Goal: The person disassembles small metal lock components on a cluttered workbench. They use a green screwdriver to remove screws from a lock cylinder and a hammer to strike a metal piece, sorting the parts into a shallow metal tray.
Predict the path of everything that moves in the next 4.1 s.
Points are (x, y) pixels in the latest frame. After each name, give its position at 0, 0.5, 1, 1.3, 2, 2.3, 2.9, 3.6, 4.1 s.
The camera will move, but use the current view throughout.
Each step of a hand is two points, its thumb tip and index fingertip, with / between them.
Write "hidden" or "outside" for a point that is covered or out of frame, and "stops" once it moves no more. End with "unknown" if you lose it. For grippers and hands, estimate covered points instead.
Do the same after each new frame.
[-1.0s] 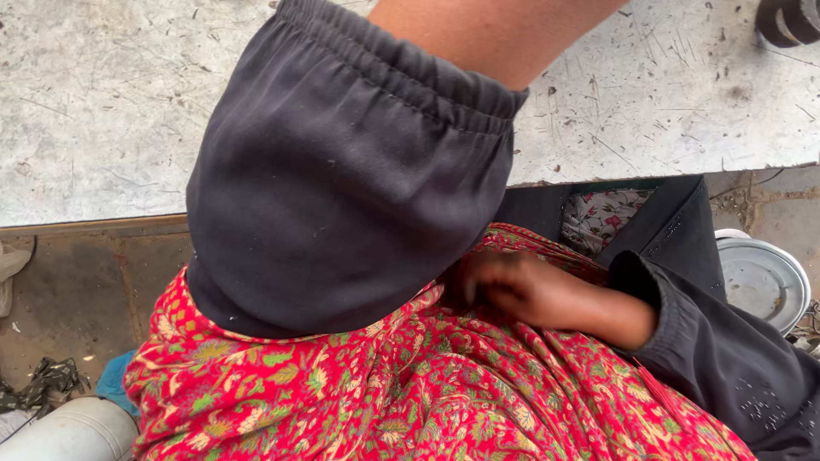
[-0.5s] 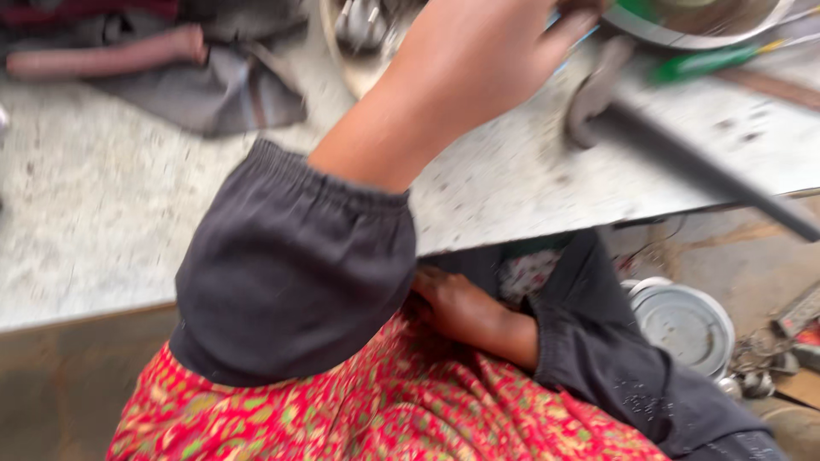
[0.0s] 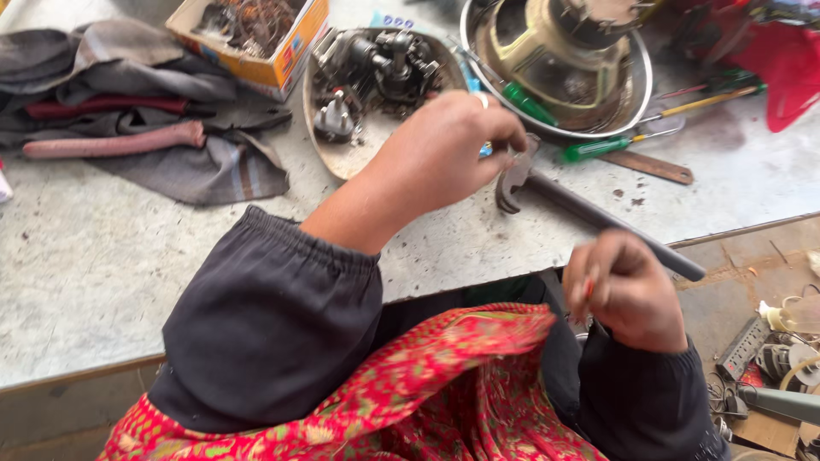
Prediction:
claw hammer with dark handle: (589, 213) (589, 213) (589, 213) (606, 236) (632, 254) (633, 254) (620, 261) stops
small red and metal piece: (589, 289) (547, 207) (543, 211) (533, 212) (530, 203) (512, 205) hidden hidden hidden
left hand: (512, 159)/(515, 149) (537, 213)/(538, 198) (536, 217)/(534, 203) (522, 213)/(517, 203) (520, 211)/(507, 198) (506, 207)/(497, 199) (523, 206)/(517, 204) (170, 158)/(147, 127) (189, 136)/(180, 116)
right hand: (597, 291)/(602, 289) (550, 218)/(552, 197) (541, 227)/(547, 208) (560, 217)/(568, 202) (597, 249)/(611, 212) (608, 248)/(618, 216) (529, 219)/(536, 201) (560, 222)/(565, 204) (585, 237)/(592, 223)

